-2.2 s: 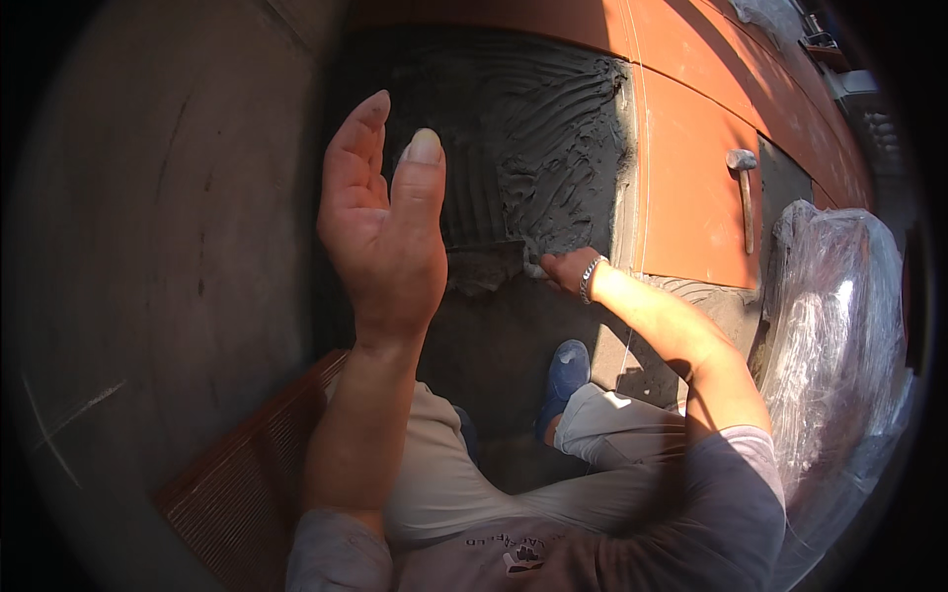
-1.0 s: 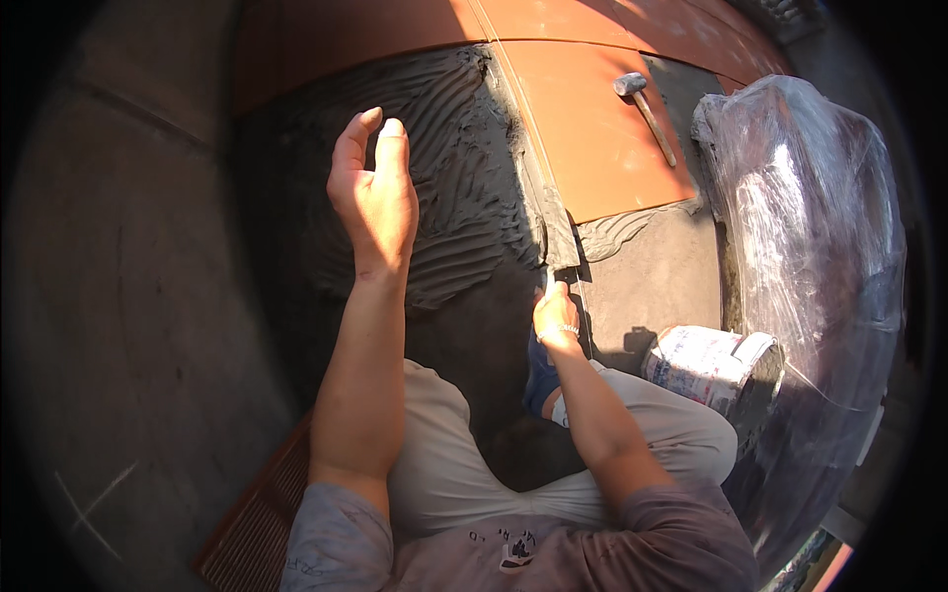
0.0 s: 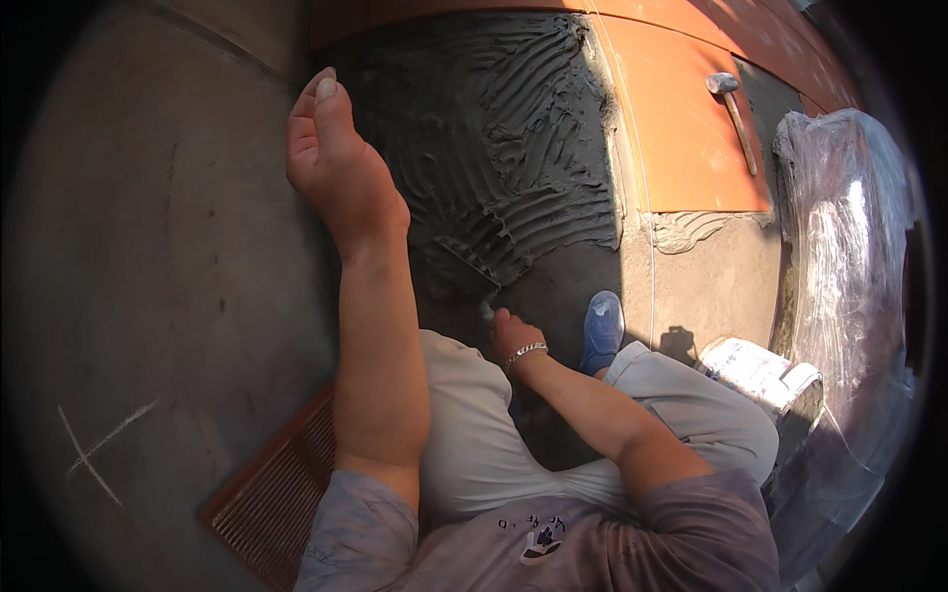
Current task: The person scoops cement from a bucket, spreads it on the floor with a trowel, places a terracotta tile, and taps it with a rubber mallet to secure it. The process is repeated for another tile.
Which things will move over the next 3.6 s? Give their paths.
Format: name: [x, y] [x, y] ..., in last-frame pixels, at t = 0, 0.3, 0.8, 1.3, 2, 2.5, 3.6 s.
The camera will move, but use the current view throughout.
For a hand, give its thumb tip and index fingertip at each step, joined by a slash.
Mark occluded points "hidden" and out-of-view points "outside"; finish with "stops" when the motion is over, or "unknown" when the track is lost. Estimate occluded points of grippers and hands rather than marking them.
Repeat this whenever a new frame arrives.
notched trowel with wooden handle: [486, 263] [468, 274] [564, 189] [526, 168] [461, 243] [418, 70] [416, 74]
left hand: [331, 81]/[331, 72] [298, 107]/[307, 98] [269, 125]/[280, 116] [242, 147]/[254, 131] [118, 310]/[84, 316] [127, 287]/[99, 291] [131, 286]/[100, 295]
right hand: [491, 325]/[503, 320] [485, 337]/[499, 329] [546, 232]/[564, 236] [500, 212]/[520, 212] [508, 243]/[514, 224] [445, 97]/[461, 87] [427, 112]/[446, 109]

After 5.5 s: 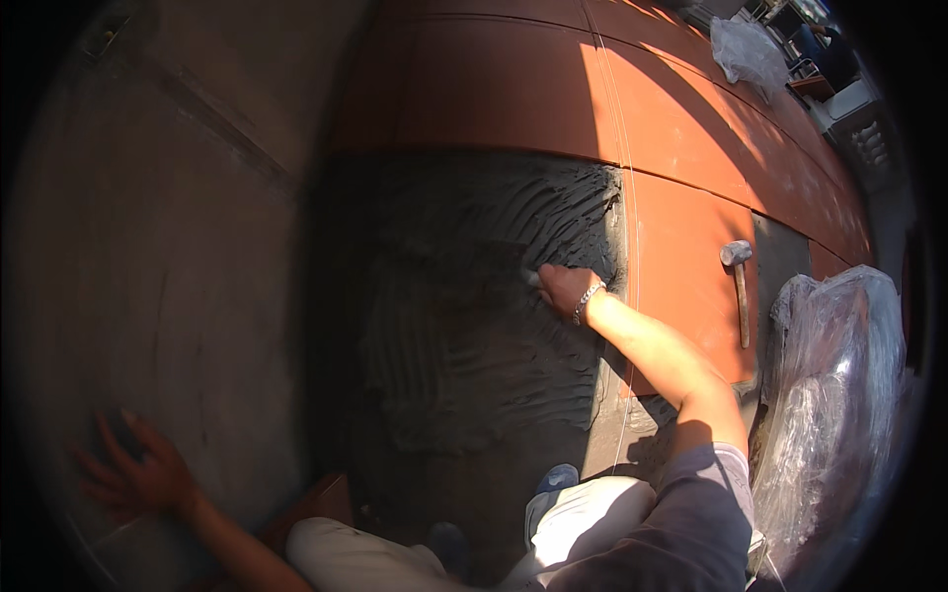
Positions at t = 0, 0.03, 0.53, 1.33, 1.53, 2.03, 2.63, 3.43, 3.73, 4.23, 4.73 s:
notched trowel with wooden handle: [501, 263] [505, 233] [483, 317] [547, 374] [567, 390] [610, 337] [572, 335] [603, 284] [596, 285] [579, 370] [554, 416]
left hand: [122, 414]/[94, 412] [123, 414]/[93, 412] [131, 417]/[102, 415] [124, 414]/[92, 409] [219, 492]/[167, 457] [327, 412]/[312, 381] [325, 402]/[313, 374] [307, 410]/[294, 384] [305, 410]/[294, 385] [294, 408]/[284, 384] [313, 407]/[304, 382]
right hand: [541, 283]/[551, 272] [537, 266]/[548, 254] [540, 315]/[541, 305] [590, 393]/[597, 383] [595, 430]/[607, 418] [601, 380]/[615, 375] [573, 387]/[587, 384] [589, 342]/[604, 340] [587, 343]/[603, 338] [596, 412]/[607, 404] [581, 451]/[588, 442]

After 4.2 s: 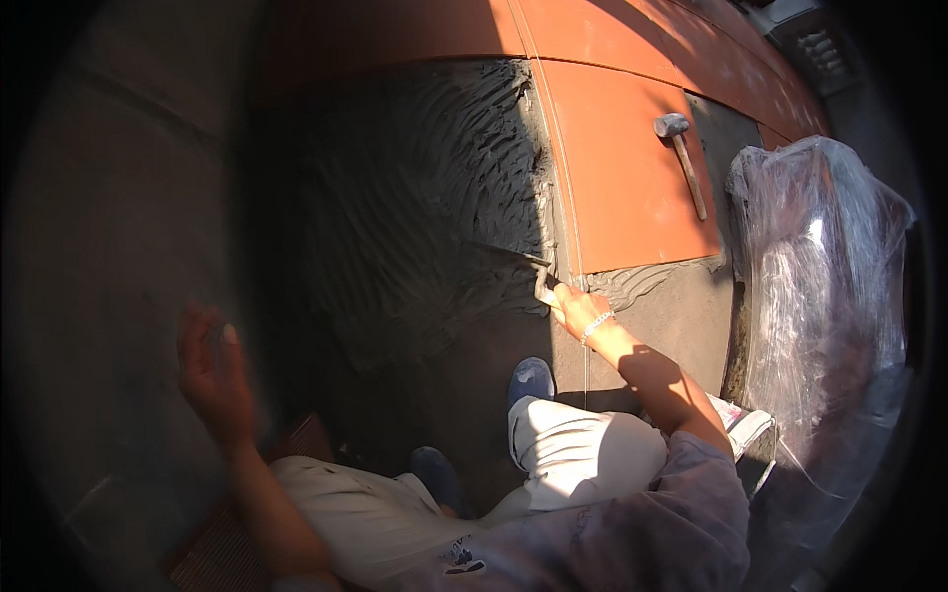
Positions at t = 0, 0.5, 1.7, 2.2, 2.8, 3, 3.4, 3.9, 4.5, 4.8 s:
notched trowel with wooden handle: [526, 265] [510, 317] [476, 317] [529, 111] [492, 176] [482, 204] [482, 202] [498, 310] [502, 118] [528, 89]
left hand: [224, 334]/[213, 312] [237, 324]/[226, 301] [285, 283]/[275, 261] [228, 340]/[216, 314] [158, 388]/[136, 377] [167, 375]/[146, 361] [165, 382]/[142, 370] [160, 393]/[142, 378] [126, 403]/[82, 418] [126, 402]/[86, 413]
right hand: [554, 306]/[564, 297] [547, 350]/[552, 339] [506, 353]/[515, 340] [528, 164]/[544, 162] [493, 213]/[515, 224] [505, 230]/[515, 238] [533, 293]/[534, 288] [539, 359]/[548, 339] [520, 149]/[534, 150] [529, 130]/[547, 130]

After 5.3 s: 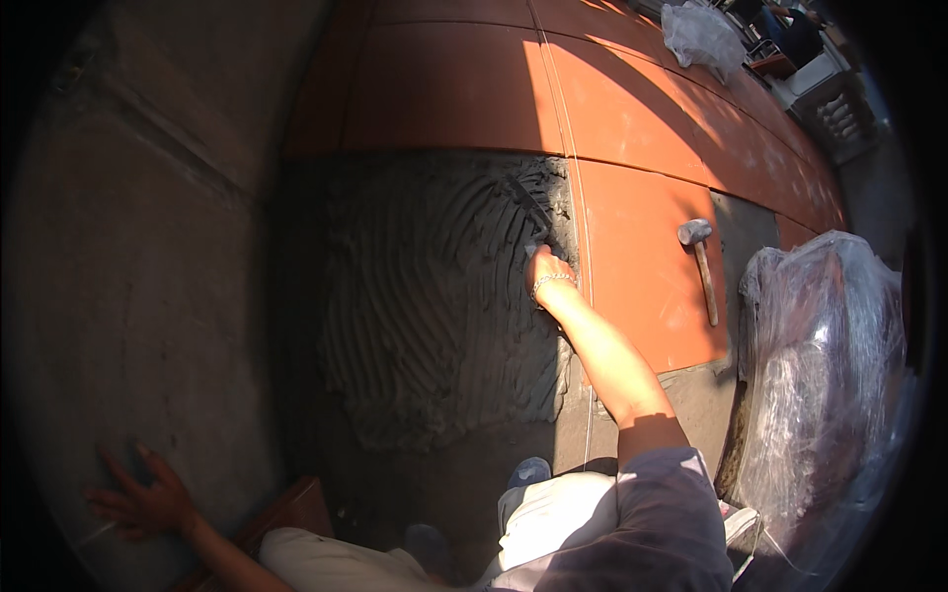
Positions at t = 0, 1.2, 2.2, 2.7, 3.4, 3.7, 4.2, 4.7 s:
notched trowel with wooden handle: [533, 216] [414, 324] [465, 441] [574, 303] [561, 369] [487, 419] [519, 405] hidden
left hand: [138, 446]/[98, 452] [150, 443]/[108, 438] [132, 492]/[101, 471] [146, 477]/[117, 448] [162, 464]/[135, 430] [175, 461]/[147, 427] [171, 491]/[141, 465] outside
right hand: [540, 262]/[548, 259] [455, 357]/[457, 346] [521, 466]/[519, 459] [570, 360]/[584, 354] [546, 425]/[563, 421] [521, 471]/[524, 466] [537, 467]/[546, 457] [628, 392]/[632, 386]

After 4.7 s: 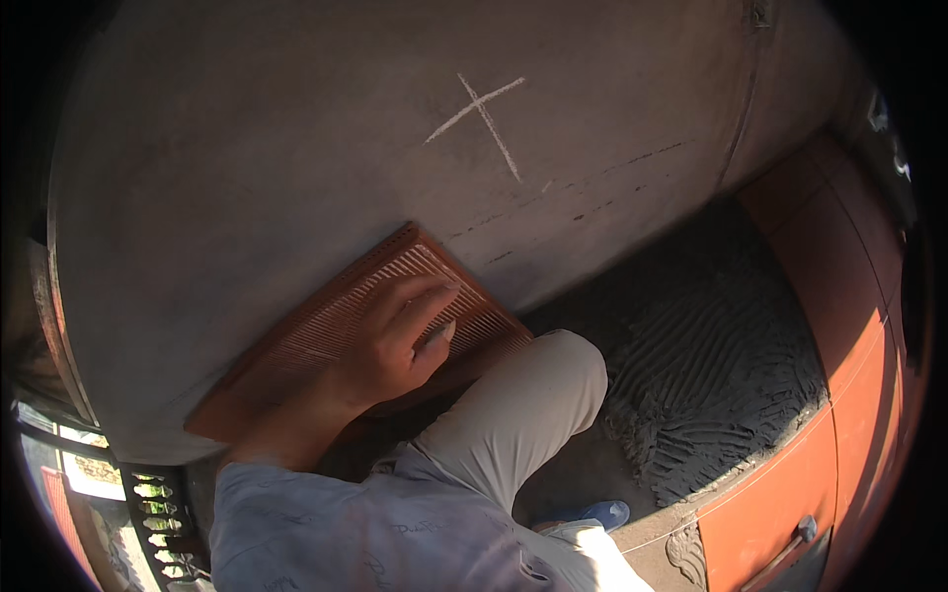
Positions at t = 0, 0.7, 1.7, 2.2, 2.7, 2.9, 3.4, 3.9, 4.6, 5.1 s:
square terracotta tile: [378, 323] [357, 353] [394, 382] [415, 383] [715, 466] [788, 494] [746, 362] [731, 369] [723, 372] [722, 372]
left hand: [443, 333]/[451, 290] [372, 363]/[333, 318] [296, 338]/[327, 327] [334, 304]/[365, 299] [436, 253]/[465, 254] [504, 207]/[538, 211] [676, 244]/[655, 239] [676, 273]/[658, 276] [675, 278]/[662, 284] [675, 285]/[658, 289]
right hand: [674, 556]/[677, 558] [663, 346]/[667, 317] [487, 307]/[471, 333] [521, 327]/[503, 350] unknown

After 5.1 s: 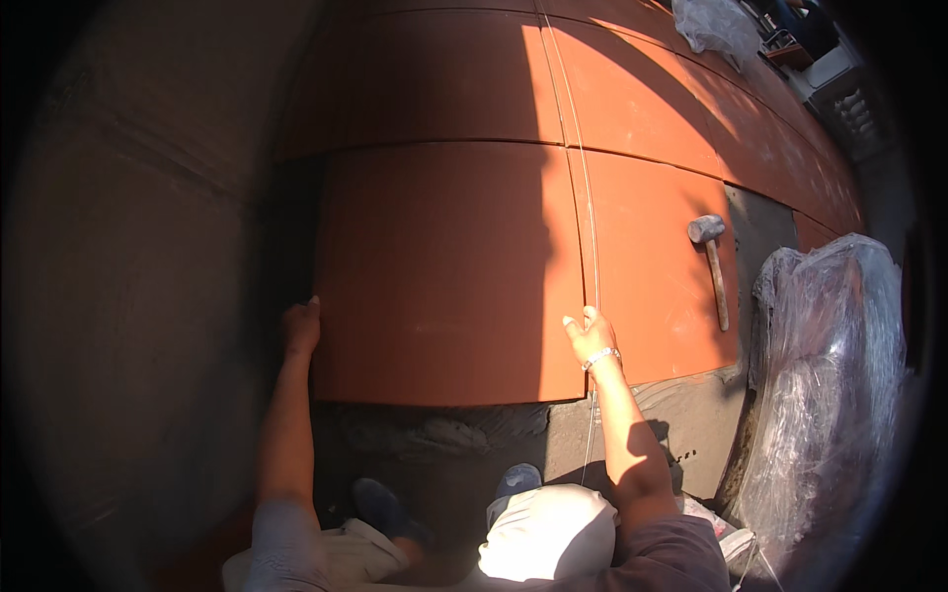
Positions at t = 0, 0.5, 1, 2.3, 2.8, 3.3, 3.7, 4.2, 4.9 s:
rubber mallet with wooden handle: [713, 259] [713, 259] [709, 252] [439, 210] [424, 217] [504, 199] [506, 312] [525, 355] [551, 362]
left hand: [315, 298]/[315, 316] [387, 279]/[363, 242] [435, 310]/[397, 243] [444, 308]/[410, 244] [437, 306]/[403, 242] [398, 301]/[374, 231] [387, 293]/[373, 226] [380, 289]/[365, 225] [456, 338]/[455, 258]
right hand: [565, 321]/[586, 309] [669, 311]/[686, 303] [700, 297]/[717, 296] [472, 245]/[488, 254] [455, 256]/[474, 268] [509, 268]/[524, 286] [504, 364]/[523, 372] [513, 400]/[526, 410] [540, 402]/[551, 407]

